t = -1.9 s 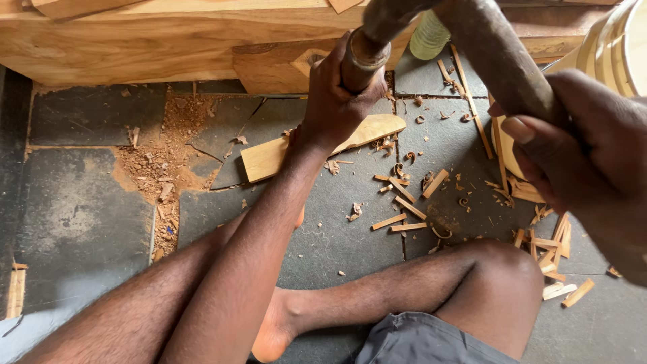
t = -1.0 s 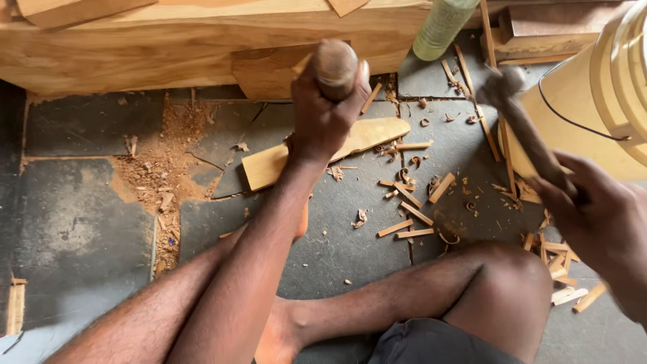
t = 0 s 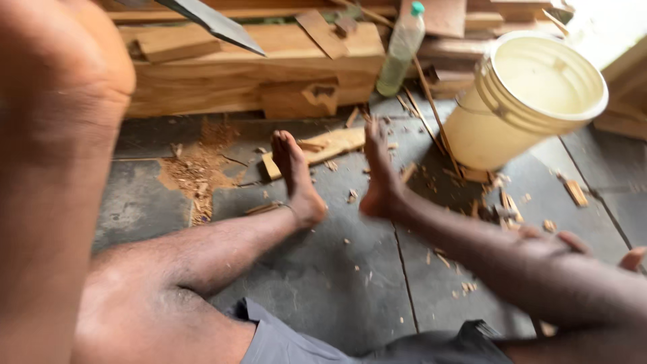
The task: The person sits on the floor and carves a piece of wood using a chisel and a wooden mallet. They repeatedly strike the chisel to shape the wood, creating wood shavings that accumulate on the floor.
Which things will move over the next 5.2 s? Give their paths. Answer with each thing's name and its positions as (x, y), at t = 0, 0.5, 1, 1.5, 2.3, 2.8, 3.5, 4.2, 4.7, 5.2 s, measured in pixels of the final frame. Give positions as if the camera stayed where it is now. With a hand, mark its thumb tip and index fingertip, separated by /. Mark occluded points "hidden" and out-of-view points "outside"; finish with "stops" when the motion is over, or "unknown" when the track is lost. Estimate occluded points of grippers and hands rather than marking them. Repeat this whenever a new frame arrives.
wooden-handled chisel: (187, 10) (324, 20) (226, 76) (232, 88) (171, 109) (107, 132) (195, 121) (286, 67) (264, 71) (320, 44)
small wood piece: hidden hidden hidden hidden hidden (464, 102) (346, 141) (326, 118) (352, 103) (326, 126)
short thin wooden strip: (311, 146) (311, 146) (311, 146) (311, 146) (311, 146) (311, 146) (332, 149) (360, 116) stops
left hand: outside outside (218, 40)/(207, 46) (224, 97)/(225, 112) (277, 142)/(268, 141) (316, 117)/(293, 107) (300, 109)/(287, 117) (315, 108)/(306, 113) (314, 101)/(300, 110) (332, 43)/(318, 41)
right hand: (414, 77)/(418, 52) (537, 150)/(532, 131) (390, 164)/(392, 151) (501, 196)/(500, 192) (444, 232)/(447, 229) (455, 105)/(448, 109) (343, 161)/(336, 157) (324, 136)/(321, 125) (349, 119)/(351, 110) (324, 142)/(327, 133)

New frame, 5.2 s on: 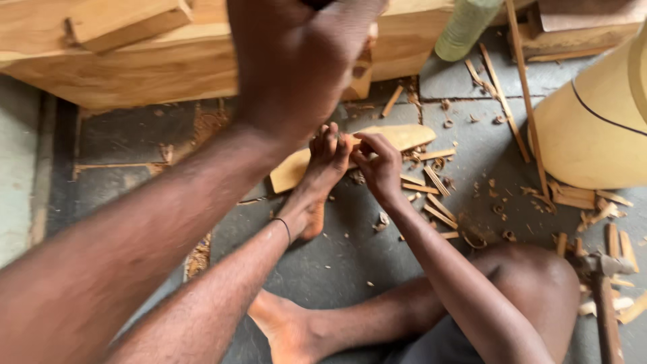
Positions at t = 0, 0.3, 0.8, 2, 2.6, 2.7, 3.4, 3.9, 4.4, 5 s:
wooden-handled chisel: (329, 51) (372, 37) (359, 42) (378, 46) (396, 54) (391, 50) (368, 46) (390, 45) (386, 48) (374, 79)
hammer with wooden handle: (607, 315) (607, 315) (607, 315) (607, 315) (607, 315) (607, 315) (606, 305) outside (605, 41) (516, 91)
left hand: (355, 52)/(327, 36) outside/(406, 46) (408, 2)/(377, 53) (412, 30)/(391, 40) (421, 55)/(413, 42) (420, 52)/(411, 39) (404, 44)/(391, 36) (417, 53)/(408, 41) (411, 53)/(400, 47) (396, 82)/(392, 69)
right hand: (353, 147)/(358, 134) (352, 141)/(352, 126) (358, 145)/(349, 127) (356, 144)/(346, 132) (368, 149)/(357, 128) (399, 150)/(391, 110) (595, 337)/(628, 323) (278, 345)/(259, 302) (236, 341)/(225, 310) (536, 156)/(530, 137)

